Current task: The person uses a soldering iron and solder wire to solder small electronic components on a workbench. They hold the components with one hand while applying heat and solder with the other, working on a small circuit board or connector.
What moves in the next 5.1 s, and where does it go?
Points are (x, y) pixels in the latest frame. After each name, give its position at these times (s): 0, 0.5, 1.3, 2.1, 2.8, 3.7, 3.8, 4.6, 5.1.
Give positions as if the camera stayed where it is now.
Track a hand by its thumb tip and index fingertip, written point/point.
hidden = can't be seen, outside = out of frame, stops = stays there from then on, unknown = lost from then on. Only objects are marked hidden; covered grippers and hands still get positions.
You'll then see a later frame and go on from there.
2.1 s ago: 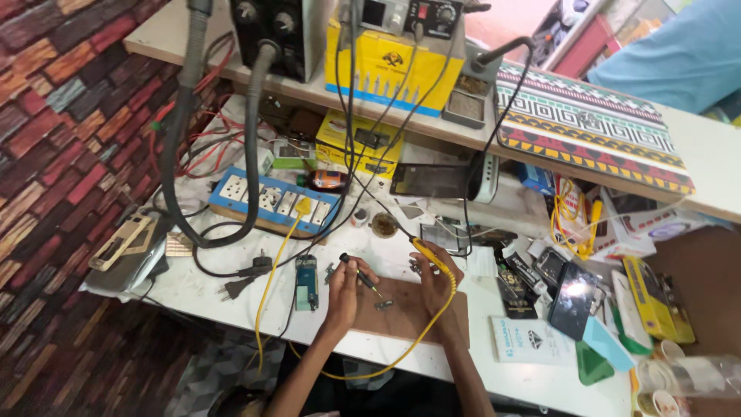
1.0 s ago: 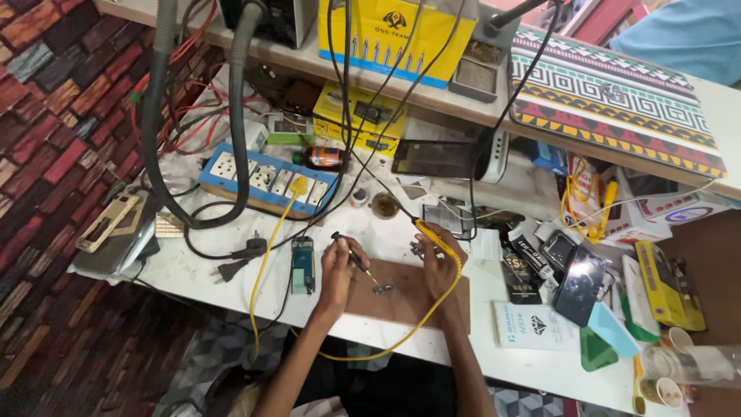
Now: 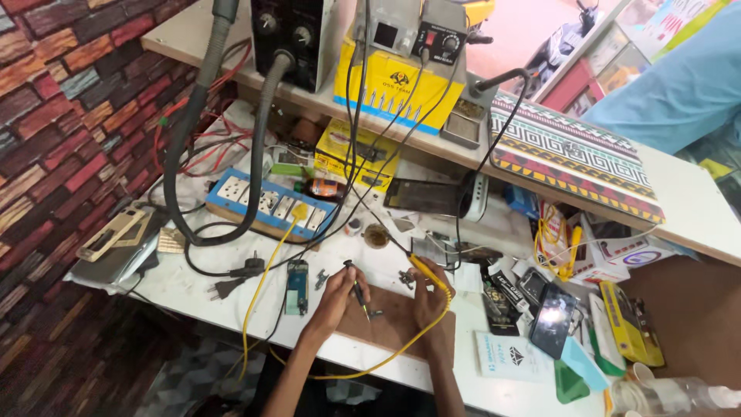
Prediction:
yellow soldering iron: (417, 262) (433, 282) (436, 289) (430, 295) (431, 300) (431, 315) stops
black and green precision screwdriver: (358, 291) (356, 285) (346, 278) (349, 277) (349, 280) (345, 277) (347, 277) (350, 279) (352, 279)
left hand: (351, 265)/(363, 280) (348, 263)/(361, 277) (336, 263)/(347, 273) (344, 263)/(352, 274) (349, 268)/(355, 279) (340, 266)/(349, 272) (341, 267)/(350, 276) (348, 268)/(354, 279) (351, 269)/(356, 281)
right hand: (419, 267)/(419, 254) (434, 292)/(437, 278) (450, 306)/(443, 293) (453, 302)/(436, 299) (459, 304)/(436, 303) (466, 315)/(444, 313) (468, 315)/(446, 319) (462, 312)/(445, 324) (462, 312)/(446, 318)

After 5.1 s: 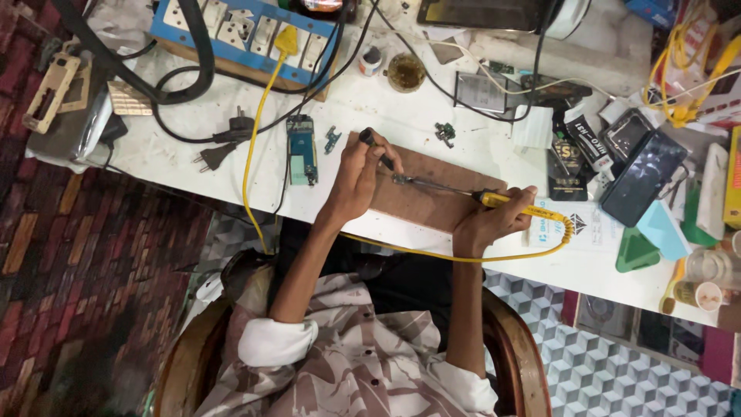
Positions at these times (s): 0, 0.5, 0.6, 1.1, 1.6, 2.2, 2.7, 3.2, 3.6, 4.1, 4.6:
right hand: (537, 194)/(511, 197) (538, 189)/(505, 195) (537, 189)/(505, 196) (532, 188)/(496, 200) (530, 189)/(497, 200) (524, 190)/(506, 191) (523, 183)/(496, 198) (519, 188)/(496, 195) (516, 189)/(496, 196) (523, 188)/(496, 197) (531, 194)/(505, 195)

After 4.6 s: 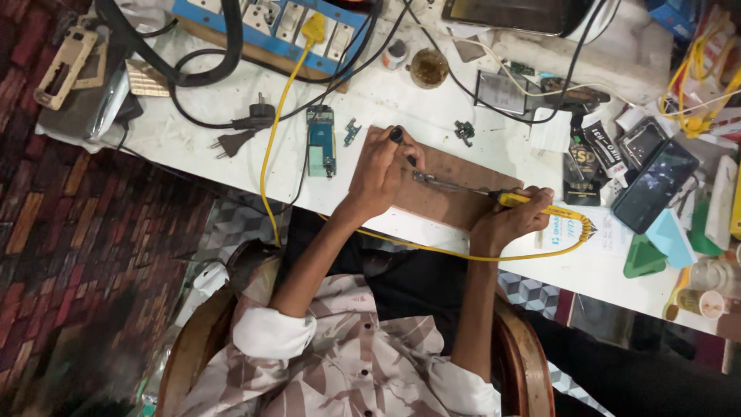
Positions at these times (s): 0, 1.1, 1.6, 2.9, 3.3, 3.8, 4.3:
yellow soldering iron: (506, 198) (501, 198) (502, 201) (517, 199) (525, 199) stops
black and green precision screwdriver: (409, 155) (408, 155) (409, 156) (387, 148) (405, 168) (405, 178) (400, 168)
left hand: (398, 140)/(407, 160) (399, 138)/(407, 158) (398, 144)/(411, 158) (379, 130)/(399, 136) (429, 177)/(418, 152) (408, 181)/(429, 169) (399, 168)/(416, 152)
right hand: (555, 194)/(527, 195) (549, 193)/(522, 192) (551, 194)/(522, 198) (565, 210)/(531, 204) (576, 209)/(539, 205) stops

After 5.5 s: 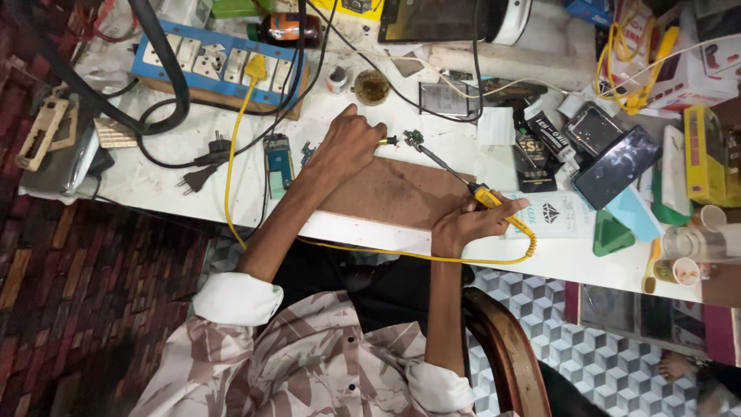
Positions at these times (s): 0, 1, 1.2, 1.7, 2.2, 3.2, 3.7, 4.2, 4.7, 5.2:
yellow soldering iron: (480, 193) (477, 193) (481, 193) (478, 193) (468, 202) (455, 205) (450, 205) (446, 210) (454, 213) (459, 204)
black and green precision screwdriver: (373, 141) (288, 163) (288, 159) (341, 184) (346, 165) (342, 161) (341, 162) (342, 173) stops
small blue circuit board: (307, 152) (306, 150) (301, 154) (373, 196) (364, 199) stops
left hand: (367, 140)/(375, 137) (295, 165)/(298, 153) (289, 164)/(291, 157) (366, 186)/(351, 172) (333, 146)/(354, 154) (335, 145)/(355, 155) (336, 152)/(356, 162) stops
right hand: (526, 205)/(489, 199) (520, 199)/(488, 198) (522, 200)/(489, 196) (523, 200)/(489, 197) (514, 197)/(488, 203) (505, 195)/(476, 199) (498, 195)/(468, 201) (494, 197)/(468, 205) (505, 213)/(477, 210) (506, 203)/(473, 202)

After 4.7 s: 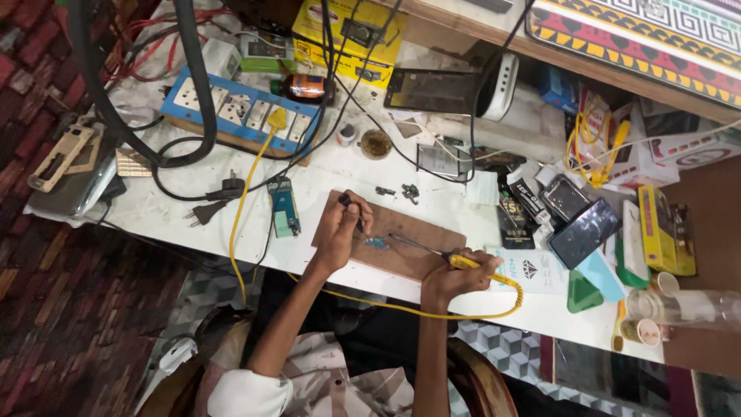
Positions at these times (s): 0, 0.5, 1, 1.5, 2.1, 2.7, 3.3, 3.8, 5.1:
yellow soldering iron: (455, 261) (459, 253) (456, 199) (432, 201) (421, 207) (421, 181) (402, 182) (397, 179) (463, 236)
black and green precision screwdriver: (355, 219) (357, 215) (356, 218) (357, 218) (353, 215) (355, 219) (354, 220) (356, 223) (339, 214)
left hand: (353, 207)/(366, 213) (355, 203)/(369, 209) (353, 200)/(369, 210) (354, 199)/(369, 208) (351, 200)/(364, 208) (351, 198)/(364, 208) (352, 201)/(365, 208) (358, 204)/(366, 211) (323, 206)/(346, 219)
right hand: (502, 263)/(475, 259) (504, 255)/(472, 252) (474, 205)/(466, 196) (443, 210)/(440, 197) (421, 221)/(419, 219) (417, 186)/(424, 177) (397, 188)/(406, 178) (392, 193)/(400, 178) (496, 243)/(467, 243)

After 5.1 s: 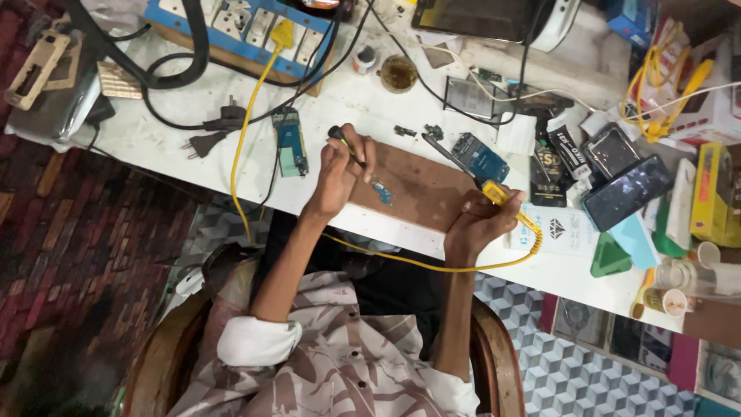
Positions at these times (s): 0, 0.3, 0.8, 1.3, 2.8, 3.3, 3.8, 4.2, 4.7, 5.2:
yellow soldering iron: (489, 188) (480, 198) (532, 187) (499, 198) (474, 205) stops
black and green precision screwdriver: (351, 152) (375, 171) (341, 161) (392, 318) (367, 154) (366, 154) (368, 156) stops
left hand: (333, 141)/(358, 158) (371, 156)/(379, 176) (333, 160)/(354, 164) (392, 376)/(389, 372) (366, 138)/(373, 153) (364, 138)/(371, 152) (371, 142)/(374, 164) stops
right hand: (527, 200)/(492, 196) (519, 195)/(493, 203) (556, 199)/(523, 199) (536, 202)/(508, 204) (519, 197)/(492, 208) (517, 194)/(490, 205) (516, 191)/(490, 205) (512, 189)/(491, 199) (512, 190)/(489, 198) (514, 197)/(500, 200)

